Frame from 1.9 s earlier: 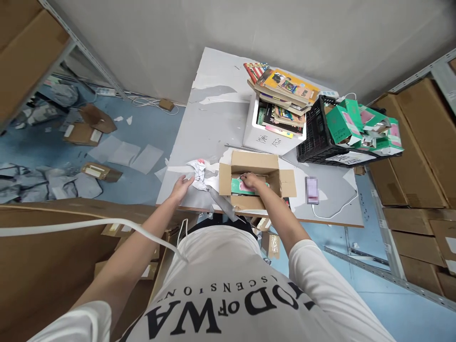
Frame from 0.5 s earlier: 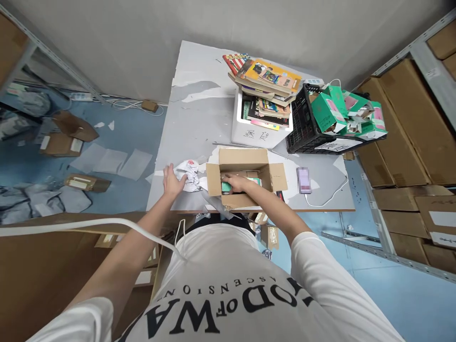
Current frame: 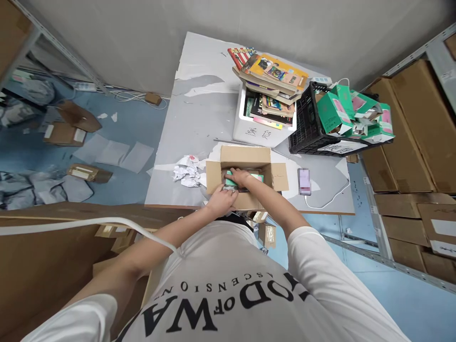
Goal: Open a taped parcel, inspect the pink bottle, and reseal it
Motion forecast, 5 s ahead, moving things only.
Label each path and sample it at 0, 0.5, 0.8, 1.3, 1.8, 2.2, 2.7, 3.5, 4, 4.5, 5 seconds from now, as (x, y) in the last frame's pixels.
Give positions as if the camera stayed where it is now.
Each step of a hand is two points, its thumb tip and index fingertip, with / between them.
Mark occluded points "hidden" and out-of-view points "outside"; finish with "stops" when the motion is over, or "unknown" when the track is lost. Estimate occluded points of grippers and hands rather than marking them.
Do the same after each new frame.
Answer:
brown cardboard parcel box: (246, 178) (246, 175) (239, 165) (248, 156) (253, 159) stops
green and white product box: (242, 180) (238, 173) (267, 154) (260, 189) (249, 193) (249, 192) (251, 194) (250, 194) (250, 194) (253, 193) (256, 195)
pink bottle: hidden hidden hidden hidden hidden hidden (251, 194) (249, 190) (250, 192) (289, 187) (272, 166)
left hand: (235, 208)/(238, 193) (231, 196)/(236, 191) (230, 181)/(235, 182) (229, 170)/(236, 166) (246, 204)/(246, 177) (247, 203)/(248, 180) (247, 201)/(249, 182) (249, 199)/(251, 181) (251, 200)/(252, 185) (252, 206)/(250, 181) (258, 207)/(247, 174)
right hand: (240, 187)/(227, 177) (247, 181)/(239, 167) (267, 168)/(277, 148) (259, 200)/(266, 185) (249, 204)/(252, 190) (263, 197)/(264, 181) (261, 204)/(250, 203) (248, 196)/(255, 188) (254, 200)/(256, 185) (315, 202)/(317, 183) (292, 189)/(289, 180)

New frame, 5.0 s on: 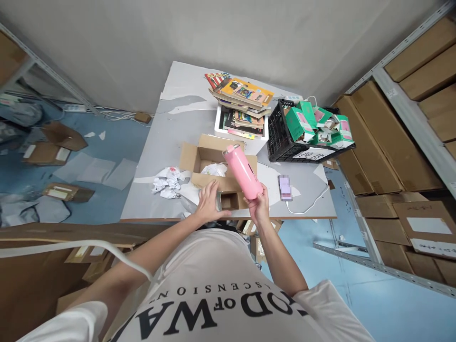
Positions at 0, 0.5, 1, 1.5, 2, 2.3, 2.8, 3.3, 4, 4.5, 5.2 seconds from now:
green and white product box: (229, 200) (243, 202) (243, 202) (243, 202) (243, 202) (243, 202) (243, 202) (243, 202) (227, 202) stops
pink bottle: (242, 172) (231, 172) (247, 183) (244, 175) (241, 176) (244, 174) (241, 172) (238, 176) (246, 190) (233, 196) (226, 202)
left hand: (232, 212)/(221, 181) (233, 200)/(227, 178) (239, 211)/(236, 187) (230, 202)/(226, 191) (221, 193)/(234, 193) (234, 205)/(225, 190) (219, 188)/(233, 191) (217, 189)/(236, 199) (231, 218)/(226, 186) (229, 213)/(226, 186) (228, 212)/(225, 188)
right hand: (258, 192)/(258, 184) (250, 181)/(247, 172) (263, 155)/(256, 152) (264, 154)/(260, 147) (263, 159)/(261, 149) (263, 155)/(261, 147) (283, 149)/(261, 144) (256, 152)/(258, 151) (263, 183)/(269, 177) (239, 201)/(237, 189) (227, 208)/(222, 203)

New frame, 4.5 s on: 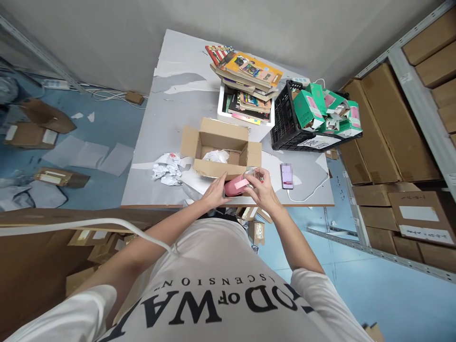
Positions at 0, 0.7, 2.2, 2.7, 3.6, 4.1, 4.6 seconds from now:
green and white product box: (231, 191) (230, 193) (227, 188) (226, 188) (333, 96) (327, 95) (327, 96)
pink bottle: (239, 184) (230, 190) hidden hidden hidden hidden hidden
grey plastic strip: hidden hidden hidden (212, 185) (212, 185) (202, 195) (201, 204)
left hand: (234, 201)/(230, 174) (233, 200)/(229, 176) (231, 200)/(226, 176) (226, 200)/(220, 172) (220, 180)/(222, 173) (196, 186)/(193, 184) (202, 173)/(200, 168)
right hand: (246, 189)/(243, 177) (232, 195)/(227, 191) (227, 199)/(222, 186) (226, 198)/(222, 190) (338, 100)/(353, 97) (318, 112)/(338, 104) unknown

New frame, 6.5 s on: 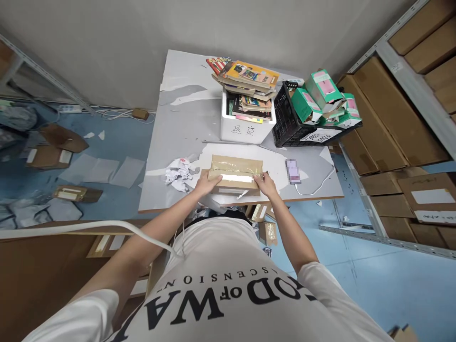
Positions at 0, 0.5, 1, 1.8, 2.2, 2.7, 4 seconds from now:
red and black utility knife: (270, 184) (270, 182) (260, 166) (235, 175) (262, 177) (278, 182) (278, 181)
left hand: (222, 179)/(215, 172) (230, 187)/(234, 187) (232, 188)/(234, 186) (235, 190)/(234, 187) (235, 189)/(234, 187) (234, 191)/(233, 186) (175, 195)/(175, 186)
right hand: (254, 177)/(257, 176) (267, 185)/(272, 181) (255, 174)/(250, 161) (244, 174)/(230, 173) (272, 177)/(258, 175) (292, 185)/(276, 178) (276, 184)/(284, 178)

